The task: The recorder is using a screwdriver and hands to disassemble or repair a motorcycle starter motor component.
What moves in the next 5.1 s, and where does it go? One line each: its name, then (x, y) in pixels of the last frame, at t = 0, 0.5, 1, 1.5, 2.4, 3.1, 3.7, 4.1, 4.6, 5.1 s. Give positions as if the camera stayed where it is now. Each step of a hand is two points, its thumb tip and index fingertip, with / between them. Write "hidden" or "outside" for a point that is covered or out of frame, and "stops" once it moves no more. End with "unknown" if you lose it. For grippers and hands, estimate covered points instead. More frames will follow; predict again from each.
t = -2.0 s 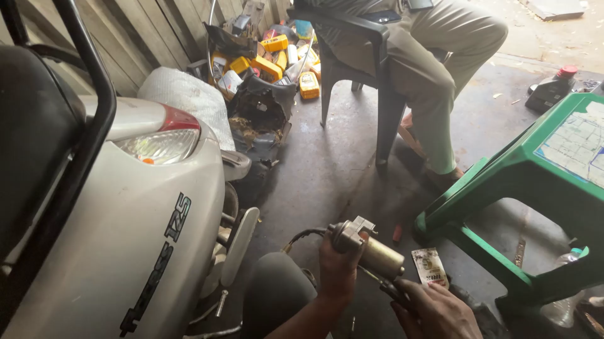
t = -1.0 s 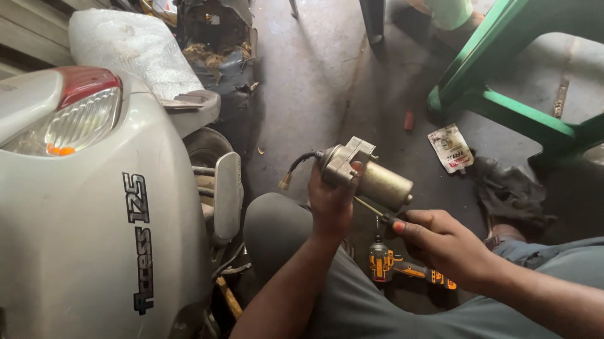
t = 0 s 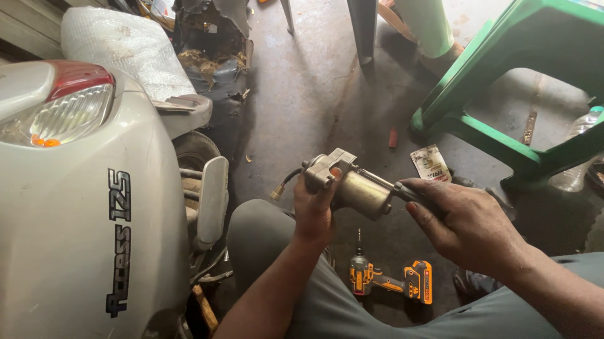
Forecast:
metal starter motor with cable: (349, 185) (352, 187) (353, 188) (354, 189) (355, 190) (358, 194) stops
black-handled screwdriver: (408, 194) (410, 196) (415, 199) (409, 198) (408, 199) (414, 202) (412, 201) (412, 200) (419, 205) (418, 206)
removable metal screwdriver shaft: (377, 179) (375, 180) (377, 181) (379, 182) (379, 185) stops
left hand: (334, 174)/(332, 162) (337, 179)/(331, 164) (339, 179)/(333, 165) (344, 182)/(334, 167) (348, 187)/(334, 166) (352, 188)/(337, 169) stops
right hand: (407, 208)/(402, 182) (406, 210)/(402, 181) (412, 211)/(422, 184) (411, 204)/(412, 191) (415, 202)/(409, 213) (406, 207)/(407, 205) (419, 203)/(424, 216) (420, 203)/(423, 216) (405, 208)/(406, 198) (405, 216)/(415, 203)

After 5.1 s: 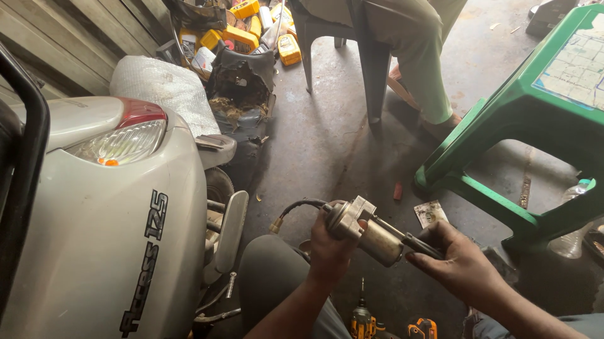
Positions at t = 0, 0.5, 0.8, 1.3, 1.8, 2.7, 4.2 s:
right hand: (411, 255)/(420, 244) (412, 252)/(417, 248) (417, 245)/(413, 244) (411, 248)/(413, 245) (410, 252)/(415, 245) (408, 251)/(413, 246) (414, 246)/(417, 224)

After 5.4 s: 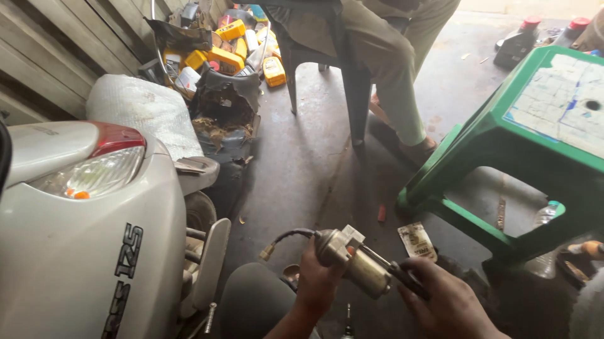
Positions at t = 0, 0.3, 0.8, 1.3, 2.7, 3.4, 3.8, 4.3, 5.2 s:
metal starter motor with cable: (354, 262) (357, 263) (357, 265) (357, 264) (348, 220) stops
black-handled screwdriver: (407, 280) (402, 280) (402, 282) (403, 281) (405, 238) (405, 240) (403, 239) (405, 242) (409, 239)
removable metal screwdriver shaft: (376, 257) (378, 260) (378, 263) (379, 262) (368, 238) (371, 240) (372, 240) hidden hidden
left hand: (350, 250)/(343, 241) (352, 252)/(347, 245) (352, 252)/(347, 251) (356, 253)/(349, 245) (319, 211)/(340, 208) (323, 211)/(343, 208) (322, 210)/(341, 207) stops
right hand: (403, 291)/(404, 260) (406, 284)/(392, 270) (398, 292)/(396, 261) (405, 288)/(394, 266) (407, 244)/(414, 224) (403, 243)/(409, 227) (402, 243)/(409, 230) (407, 246)/(410, 229) (413, 243)/(420, 225)

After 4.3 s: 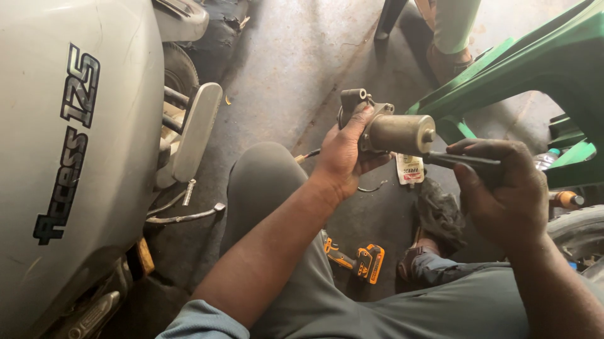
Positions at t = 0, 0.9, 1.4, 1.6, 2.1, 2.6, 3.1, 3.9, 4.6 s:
metal starter motor with cable: (390, 131) (384, 132) (384, 140) (384, 139) (386, 142) (382, 145) stops
black-handled screwdriver: (461, 162) (455, 162) (455, 170) (446, 171) (449, 175) (444, 179) (428, 179) (425, 181) (433, 192)
left hand: (364, 108)/(378, 109) (363, 111)/(374, 111) (365, 116)/(376, 118) (366, 116)/(375, 118) (367, 118)/(371, 118) (366, 119)/(370, 122) stops
right hand: (461, 167)/(475, 149) (461, 167)/(473, 150) (455, 175)/(472, 156) (455, 171)/(462, 174) (447, 181)/(460, 167) (442, 185)/(455, 175) (439, 181)/(446, 193) (432, 185)/(440, 183) (427, 200)/(439, 181)

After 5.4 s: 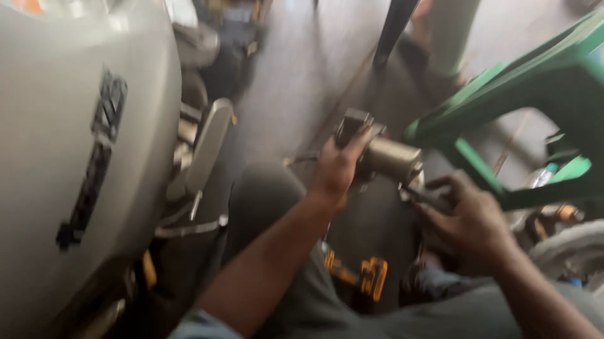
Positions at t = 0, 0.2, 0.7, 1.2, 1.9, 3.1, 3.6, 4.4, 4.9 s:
metal starter motor with cable: (380, 151) (380, 150) (378, 150) (382, 151) (380, 163) (350, 132) (348, 132) (366, 146) (353, 136)
black-handled screwdriver: (427, 198) (428, 192) (428, 192) (423, 195) (404, 204) (378, 214) (359, 206) (353, 198) (351, 192)
left hand: (364, 131)/(369, 130) (365, 128)/(366, 128) (368, 128)/(367, 128) (372, 131)/(371, 129) (371, 137)/(371, 138) (333, 116)/(355, 121) (320, 123)/(353, 129) (340, 131)/(354, 139) (328, 125)/(349, 135)
right hand: (418, 203)/(426, 189) (422, 204)/(436, 188) (421, 198)/(432, 184) (412, 203)/(427, 202) (403, 206)/(398, 206) (378, 225)/(372, 212) (376, 216)/(380, 212) (355, 211)/(358, 194) (354, 207)/(354, 189)

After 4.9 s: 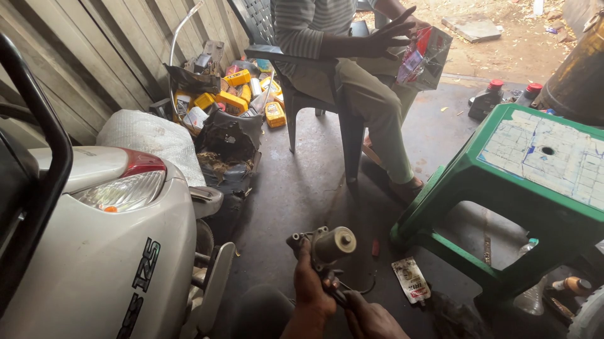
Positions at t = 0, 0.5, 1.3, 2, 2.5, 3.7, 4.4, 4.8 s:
metal starter motor with cable: (326, 247) (297, 229) (284, 229) (274, 229) (277, 229) (311, 237) (330, 239) (359, 258)
black-handled screwdriver: (340, 298) (321, 278) (317, 273) (309, 271) (315, 274) (344, 278) (383, 285) (398, 267)
removable metal screwdriver shaft: hidden (360, 313) (358, 286) (368, 276) (360, 283) (366, 286) (383, 298) (392, 305)
left hand: (302, 242)/(323, 246) (275, 231)/(295, 231) (263, 233)/(289, 223) (265, 232)/(284, 217) (268, 232)/(289, 219) (290, 233)/(316, 226) (300, 232)/(316, 223) (349, 244)/(346, 242)
right hand: (349, 312)/(344, 293) (370, 325)/(372, 324) (387, 295)/(375, 283) (396, 289)/(386, 280) (388, 299)/(378, 285) (373, 291)/(361, 269) (382, 300)/(375, 269) (373, 281)/(369, 263)

